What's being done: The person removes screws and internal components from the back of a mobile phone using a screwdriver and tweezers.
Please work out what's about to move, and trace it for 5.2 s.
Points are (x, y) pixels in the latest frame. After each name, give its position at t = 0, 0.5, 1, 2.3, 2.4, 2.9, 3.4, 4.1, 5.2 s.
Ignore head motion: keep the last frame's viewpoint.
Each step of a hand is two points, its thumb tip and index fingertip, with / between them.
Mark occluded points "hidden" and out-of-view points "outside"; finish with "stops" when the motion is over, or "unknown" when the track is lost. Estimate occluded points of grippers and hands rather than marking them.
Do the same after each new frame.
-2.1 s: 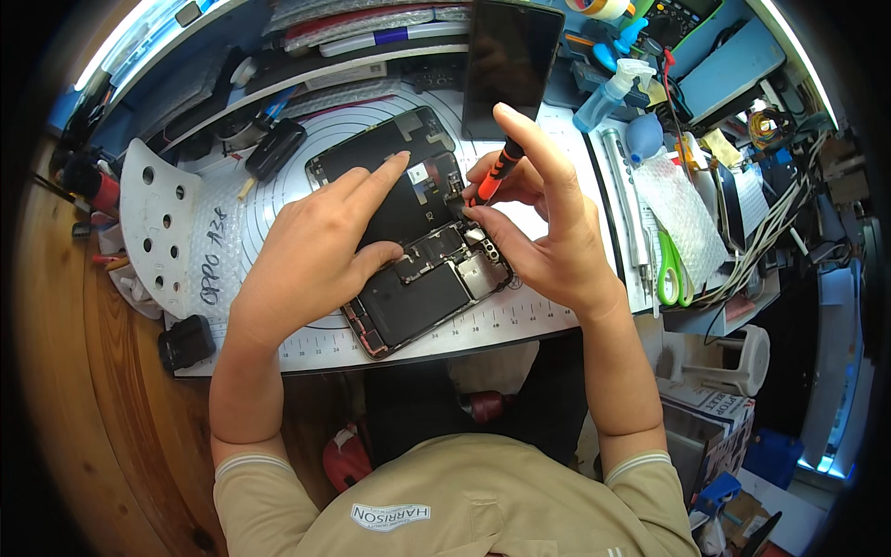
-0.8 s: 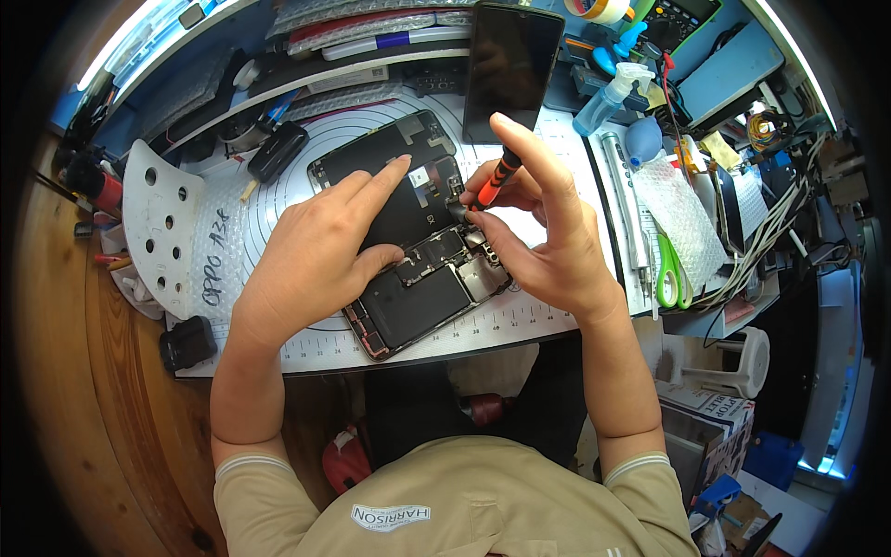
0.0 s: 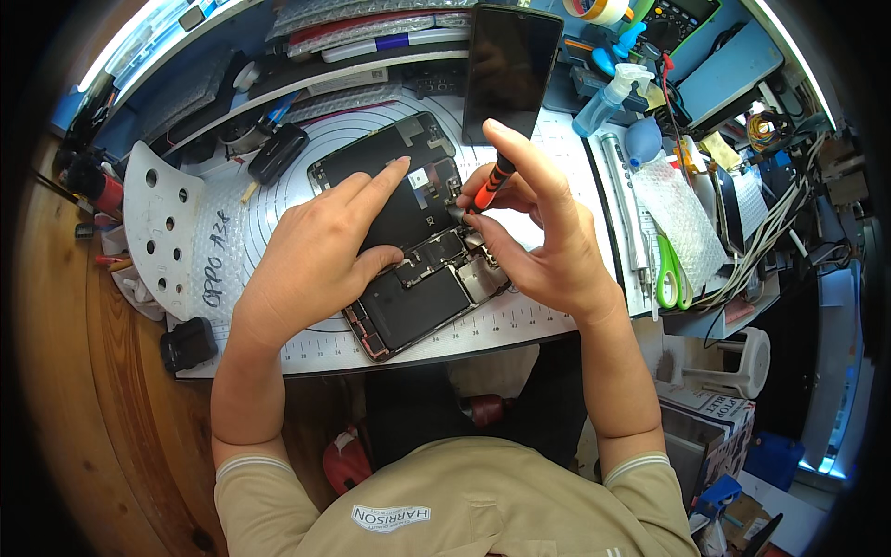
orange and black precision screwdriver: (490, 187) (481, 194) (487, 188) (579, 204) (582, 221) (605, 225) (599, 230) stops
metal tweezers: hidden hidden hidden hidden hidden hidden (649, 219) (633, 201) (467, 200)
right hand: (476, 224)/(481, 131) (475, 226)/(465, 138) (474, 228)/(475, 135) (567, 217)/(571, 163) (572, 241)/(571, 197) (597, 249)/(598, 230) (645, 243)/(646, 246) (649, 213)/(636, 184) (468, 219)/(471, 204)

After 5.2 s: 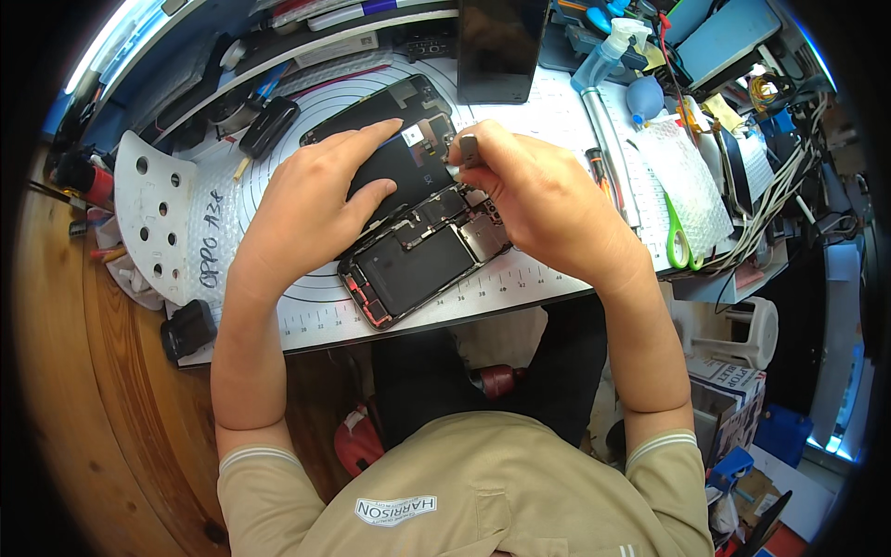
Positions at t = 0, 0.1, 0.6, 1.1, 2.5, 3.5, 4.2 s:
metal tweezers: (466, 156) (463, 156) (479, 146) (457, 158) (487, 130) (492, 132) (473, 141)
left hand: (382, 184)/(394, 122) (382, 184)/(394, 123) (383, 185)/(394, 124) (385, 186)/(394, 124) (383, 185)/(393, 126) (402, 176)/(414, 113) (440, 162)/(456, 129)
right hand: (468, 176)/(471, 160) (467, 177)/(469, 161) (477, 174)/(477, 153) (469, 178)/(465, 161) (478, 154)/(479, 143) (481, 154)/(479, 138) (475, 169)/(475, 148)

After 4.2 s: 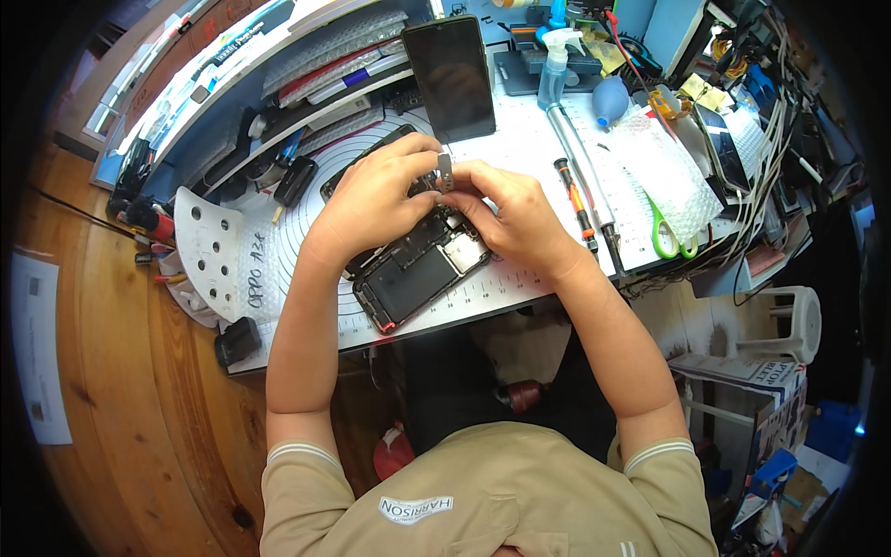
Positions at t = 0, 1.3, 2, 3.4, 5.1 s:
orange and black precision screwdriver: (576, 203) (576, 203) (576, 203) (576, 203) (521, 177)
left hand: (429, 196)/(438, 167) (434, 184)/(429, 156) (438, 181)/(437, 143) (439, 188)/(442, 171) (450, 184)/(435, 178)
right hand: (451, 198)/(446, 181) (447, 182)/(439, 181) (449, 188)/(440, 181) (450, 192)/(442, 195) (513, 192)/(538, 120)

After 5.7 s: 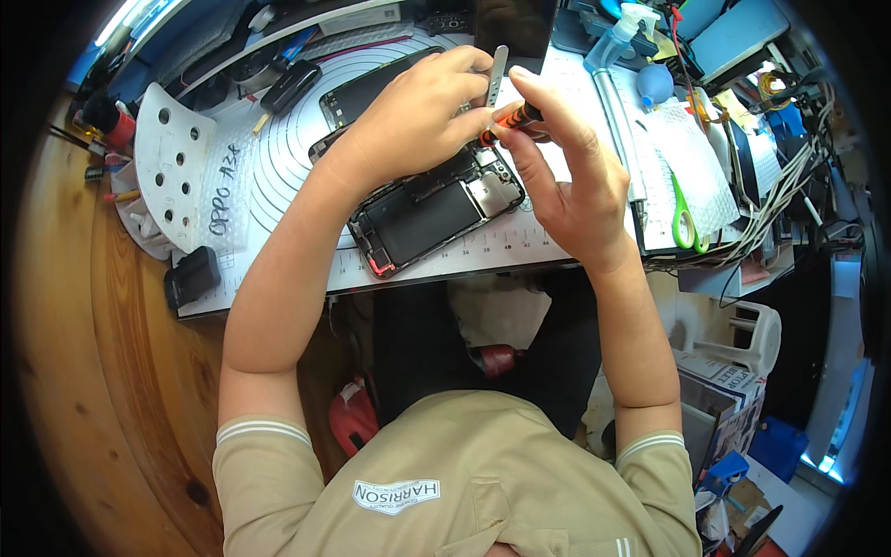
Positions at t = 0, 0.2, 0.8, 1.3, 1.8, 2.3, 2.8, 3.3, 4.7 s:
orange and black precision screwdriver: (510, 121) (504, 123) (496, 119) (488, 119) (487, 121) (485, 123) (483, 125) (499, 123) hidden
metal tweezers: (494, 86) (497, 84) (496, 81) (502, 61) (501, 62) (502, 64) (502, 68) (500, 77) (520, 89)
left hand: (477, 113)/(488, 94) (478, 112)/(487, 97) (469, 109)/(492, 81) (473, 105)/(494, 78) (484, 115)/(494, 89) (484, 112)/(495, 86) (485, 110)/(503, 90) (486, 109)/(491, 90) (500, 103)/(482, 94)
right hand: (502, 137)/(509, 79) (500, 135)/(509, 78) (499, 131)/(495, 75) (495, 135)/(468, 77) (482, 127)/(446, 95) (475, 134)/(445, 95) (492, 130)/(468, 93) (506, 126)/(495, 85) (503, 133)/(507, 111)

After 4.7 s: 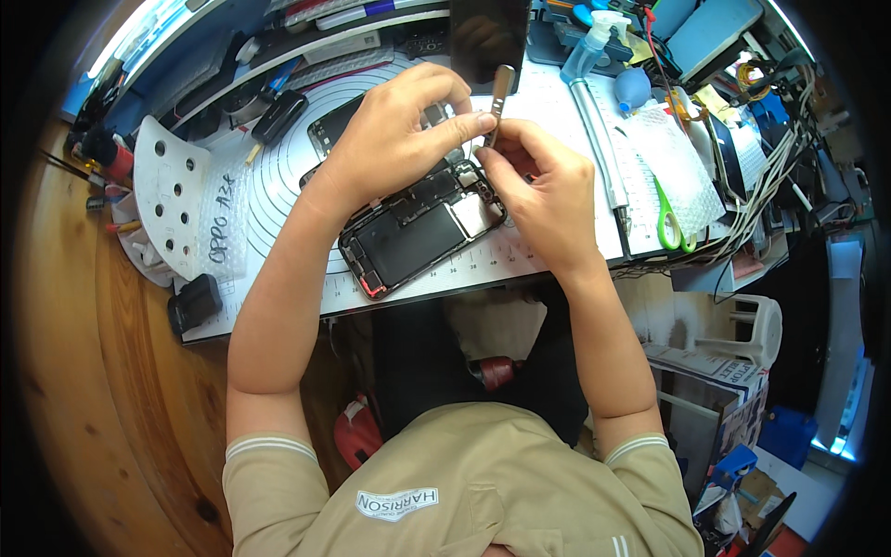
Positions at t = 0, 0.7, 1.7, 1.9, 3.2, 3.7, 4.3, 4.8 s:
metal tweezers: (497, 107) (501, 145) (505, 143) (503, 138) (464, 111) (465, 119) (460, 114) (461, 112)
left hand: (478, 123)/(461, 115) (481, 110)/(464, 102) (474, 115)/(465, 106) (471, 132)/(471, 116) (458, 130)/(464, 100) (453, 143)/(457, 120) (467, 146)/(459, 123) (469, 138)/(461, 122)
right hand: (483, 152)/(485, 130) (482, 162)/(486, 150) (484, 159)/(484, 155) (485, 157)/(480, 146) (465, 147)/(459, 142) (465, 160)/(463, 152) (460, 153)/(460, 149) (463, 156)/(465, 141)

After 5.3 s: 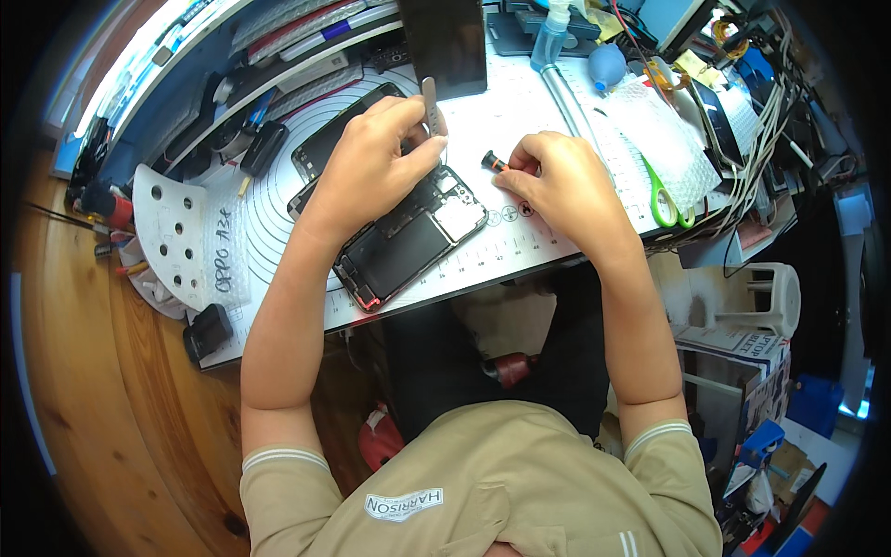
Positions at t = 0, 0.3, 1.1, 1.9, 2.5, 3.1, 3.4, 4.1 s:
orange and black precision screwdriver: (504, 168) (490, 140) (440, 139) (421, 149) (406, 158) (437, 142) (448, 139) (448, 150)
metal tweezers: (434, 117) (439, 113) (435, 106) (430, 82) (434, 80) (432, 100) (428, 99) (408, 97)
left hand: (440, 143)/(435, 129) (440, 140)/(437, 125) (435, 141)/(431, 119) (427, 138)/(434, 124) (429, 128)/(432, 125) (433, 136)/(433, 126) (437, 130)/(432, 124) (430, 126)/(427, 119)
right hand: (502, 184)/(522, 177) (483, 139)/(502, 73) (448, 146)/(431, 97) (409, 151)/(368, 130) (414, 152)/(381, 122) (443, 142)/(422, 93) (453, 141)/(439, 88) (439, 167)/(457, 154)

